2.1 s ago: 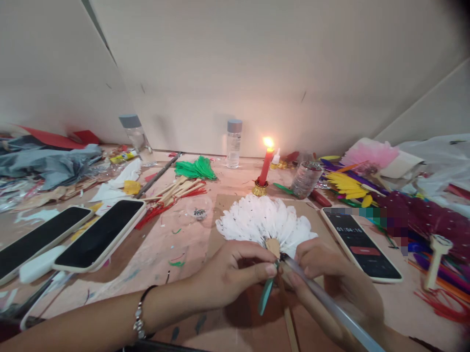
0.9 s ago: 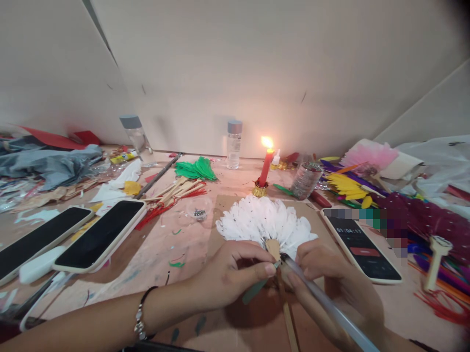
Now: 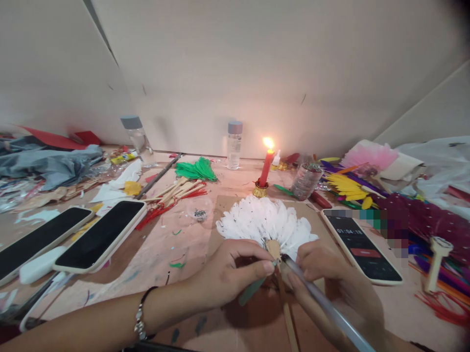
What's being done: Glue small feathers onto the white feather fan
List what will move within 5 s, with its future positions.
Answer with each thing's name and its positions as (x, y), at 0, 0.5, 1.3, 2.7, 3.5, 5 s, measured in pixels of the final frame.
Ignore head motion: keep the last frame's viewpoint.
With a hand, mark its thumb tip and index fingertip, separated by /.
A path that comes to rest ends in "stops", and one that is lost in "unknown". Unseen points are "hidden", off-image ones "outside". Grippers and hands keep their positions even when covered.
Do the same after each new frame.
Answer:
translucent hot glue stick: (328, 307) (333, 330) (313, 314) stops
left hand: (282, 266)/(278, 280) (257, 236)/(253, 248) (263, 194)/(267, 203) (255, 200)/(253, 205) stops
right hand: (293, 272)/(305, 285) (281, 313)/(296, 319) (263, 321)/(268, 307) stops

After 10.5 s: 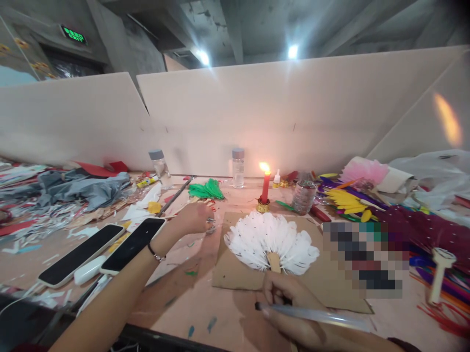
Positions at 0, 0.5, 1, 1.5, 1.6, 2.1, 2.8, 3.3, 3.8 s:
translucent hot glue stick: (312, 315) (306, 298) (307, 269) (306, 229) (309, 230) (301, 235) (299, 241) stops
small teal metal tweezers: (210, 219) (208, 214) (229, 218) (259, 223) (261, 222) (261, 234) stops
right hand: (262, 313)/(274, 312) (258, 302)/(271, 298) (264, 265)/(270, 261) (276, 224)/(281, 220) (277, 226)/(285, 223) (278, 238)/(282, 231) (278, 245)/(285, 240) (278, 236)/(282, 234) (276, 238)/(280, 234)

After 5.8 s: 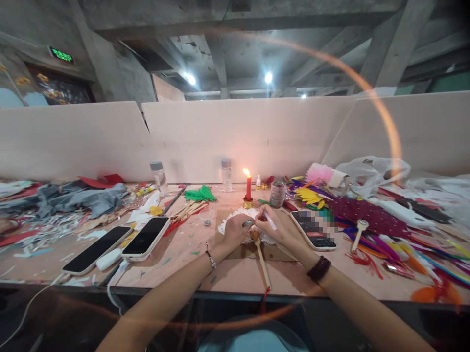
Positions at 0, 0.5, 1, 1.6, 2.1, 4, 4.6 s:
small teal metal tweezers: (247, 224) (244, 219) (243, 219) (245, 221) (246, 223) (239, 218) (239, 218)

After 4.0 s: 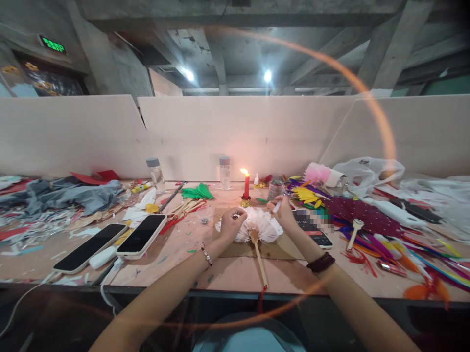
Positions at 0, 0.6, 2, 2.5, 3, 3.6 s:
small teal metal tweezers: (236, 216) (236, 216) (241, 219) (245, 223) hidden hidden
left hand: (245, 215)/(245, 217) (243, 217)/(245, 218) (249, 217)/(252, 217) (250, 220)/(254, 221) (250, 214)/(253, 216) (253, 217)/(255, 216)

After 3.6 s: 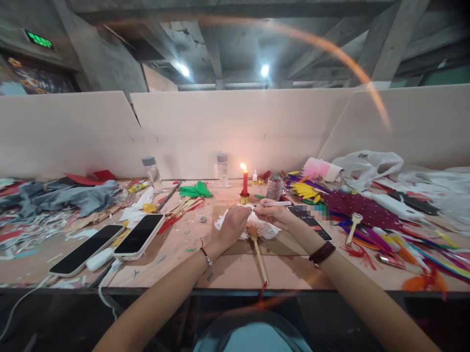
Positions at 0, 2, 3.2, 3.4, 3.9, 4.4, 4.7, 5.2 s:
translucent hot glue stick: (275, 203) (275, 203) (268, 171) (266, 171) (267, 171) (273, 201) (278, 203) (277, 203)
left hand: (252, 215)/(254, 213) (247, 209)/(249, 214) (243, 205)/(242, 214) (242, 205)/(241, 215) (242, 206)/(243, 209) (250, 208)/(251, 210) (254, 211)/(255, 211) (257, 213)/(258, 213)
right hand: (256, 203)/(252, 202) (260, 198)/(256, 197) (252, 165)/(251, 163) (250, 166)/(249, 164) (251, 166)/(250, 165) (257, 194)/(253, 192) (259, 196)/(256, 198) (259, 196)/(256, 197)

